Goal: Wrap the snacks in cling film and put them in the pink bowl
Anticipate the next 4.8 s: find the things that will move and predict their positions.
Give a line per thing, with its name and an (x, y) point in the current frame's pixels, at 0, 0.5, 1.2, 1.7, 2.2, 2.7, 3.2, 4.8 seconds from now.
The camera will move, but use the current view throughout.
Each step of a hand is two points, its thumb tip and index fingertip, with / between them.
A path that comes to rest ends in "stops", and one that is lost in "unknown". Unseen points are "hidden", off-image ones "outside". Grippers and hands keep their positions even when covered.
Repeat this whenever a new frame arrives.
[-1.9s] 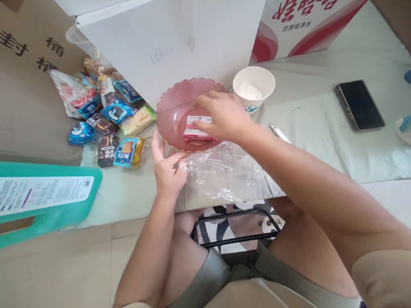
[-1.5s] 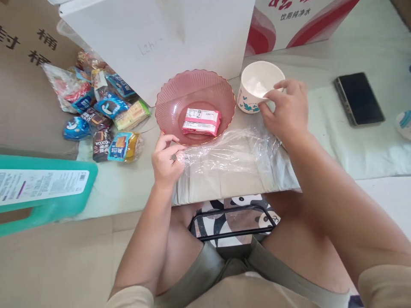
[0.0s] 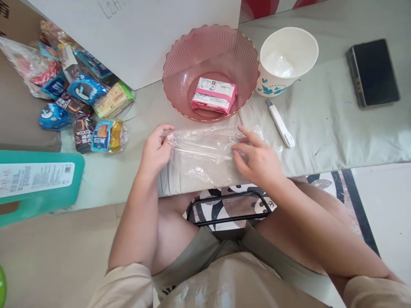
clear cling film sheet: (209, 154) (210, 155) (210, 159) (207, 159) (220, 159) (217, 157) (217, 157) (221, 164)
left hand: (175, 135)/(175, 131) (168, 135)/(168, 133) (181, 150)/(177, 138) (155, 128)/(156, 132) (207, 188)/(204, 187) (182, 146)/(187, 161) (181, 152)/(175, 167) (185, 163)/(184, 168)
right hand: (236, 152)/(231, 154) (254, 142)/(254, 127) (247, 145)/(241, 118) (249, 155)/(235, 140) (248, 154)/(233, 140) (269, 198)/(250, 160) (262, 145)/(275, 145) (266, 158)/(271, 170)

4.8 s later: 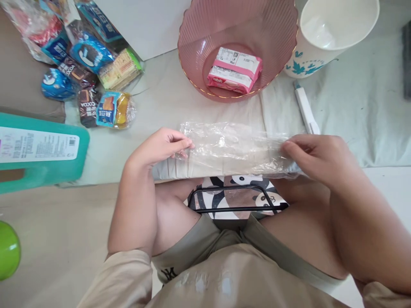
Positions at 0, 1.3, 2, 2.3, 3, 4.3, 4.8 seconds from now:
clear cling film sheet: (234, 149) (238, 151) (227, 140) (235, 131) (254, 127) (260, 150) (246, 145)
left hand: (195, 144)/(193, 150) (203, 129)/(202, 113) (177, 130)/(189, 125) (207, 138)/(193, 135) (249, 160)/(245, 160) (229, 126)/(218, 134) (232, 134)/(212, 122)
right hand: (286, 145)/(289, 159) (284, 146)/(295, 112) (248, 149)/(255, 152) (254, 144)/(261, 150) (293, 128)/(268, 143) (282, 156)/(323, 98) (260, 137)/(270, 109)

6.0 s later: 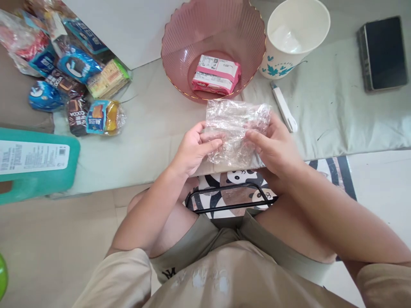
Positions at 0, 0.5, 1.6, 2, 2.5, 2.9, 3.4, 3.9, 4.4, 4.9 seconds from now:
clear cling film sheet: (234, 133) (235, 131) (243, 128) (244, 128) (244, 128) (248, 126) (235, 152) (231, 137) (232, 136) (231, 140)
left hand: (227, 140)/(216, 127) (212, 131)/(208, 136) (221, 148)/(205, 139) (217, 149)/(206, 141) (207, 145)/(204, 154) (212, 152)/(208, 157) (217, 149)/(210, 110) (211, 127)/(203, 121) (220, 140)/(217, 129) (220, 133)/(216, 133)
right hand: (243, 129)/(250, 115) (246, 128)/(256, 124) (254, 120)/(262, 118) (256, 119)/(261, 117) (258, 117)/(263, 116) (264, 116)/(268, 113) (247, 140)/(250, 131) (237, 143)/(245, 142) (239, 140)/(243, 134) (239, 138)/(238, 137)

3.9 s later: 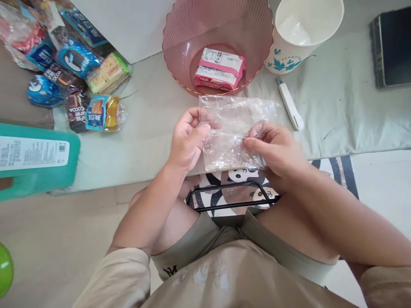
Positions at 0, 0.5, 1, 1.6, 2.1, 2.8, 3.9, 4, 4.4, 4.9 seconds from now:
clear cling film sheet: (234, 134) (235, 133) (235, 137) (232, 139) (222, 158) (233, 149) (229, 140) (231, 140) (230, 137) (235, 141)
left hand: (214, 124)/(206, 118) (223, 137)/(220, 126) (223, 130)/(219, 130) (217, 137)/(213, 131) (208, 149)/(220, 141) (234, 151)/(243, 135) (232, 138)/(231, 118) (238, 146)/(233, 116) (231, 133)/(228, 121) (235, 128)/(230, 132)
right hand: (241, 141)/(249, 140) (243, 138)/(246, 131) (243, 135)/(241, 134) (241, 141)/(242, 132) (223, 175)/(229, 173) (231, 161)/(234, 163) (235, 135)/(238, 132) (237, 131)/(239, 132) (230, 142)/(233, 135) (235, 123)/(241, 130)

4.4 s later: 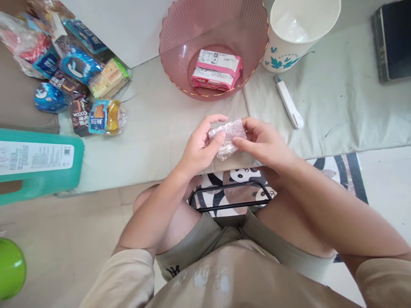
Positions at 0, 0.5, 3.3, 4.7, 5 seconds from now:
yellow and blue snack pack: (106, 117) (106, 117) (71, 126) (217, 134) (212, 132)
clear cling film wrapper: (109, 117) (109, 117) hidden (217, 141) (216, 136)
white utility knife: (289, 103) (289, 103) (289, 103) (282, 98) (245, 127)
left hand: (228, 134)/(226, 121) (231, 128)/(228, 132) (66, 126)/(71, 130) (216, 139)/(212, 109) (213, 144)/(214, 116)
right hand: (227, 142)/(230, 135) (232, 123)/(239, 130) (104, 136)/(82, 118) (280, 104)/(284, 102) (246, 131)/(239, 132)

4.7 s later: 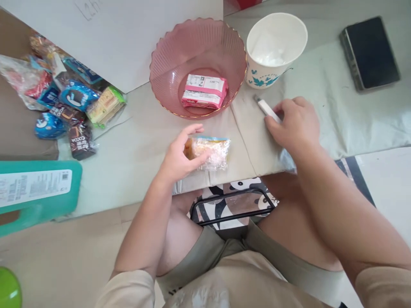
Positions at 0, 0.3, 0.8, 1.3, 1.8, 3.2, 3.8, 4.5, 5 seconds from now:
yellow and blue snack pack: (209, 151) (204, 149) (198, 151) (192, 151) (191, 148) (207, 153) (210, 153) (207, 156) (207, 156)
clear cling film wrapper: (212, 155) (209, 150) (203, 150) (197, 151) (196, 147) (208, 151) (198, 146) (205, 154) (209, 141)
white utility knife: (270, 112) (230, 144) (213, 157) (230, 153) (249, 129) (258, 136) stops
left hand: (209, 155)/(203, 127) (207, 160)/(205, 134) (212, 165)/(199, 133) (202, 165)/(188, 135) (197, 158)/(192, 142) (220, 154)/(206, 149) (186, 134)/(176, 142) (176, 156)/(164, 141) (186, 132)/(182, 141)
right hand: (268, 117)/(272, 115) (237, 148)/(231, 148) (222, 156)/(221, 157) (239, 152)/(235, 152) (259, 130)/(253, 128) (212, 139)/(205, 142) (229, 151)/(213, 144) (278, 124)/(263, 123) (238, 143)/(225, 144)

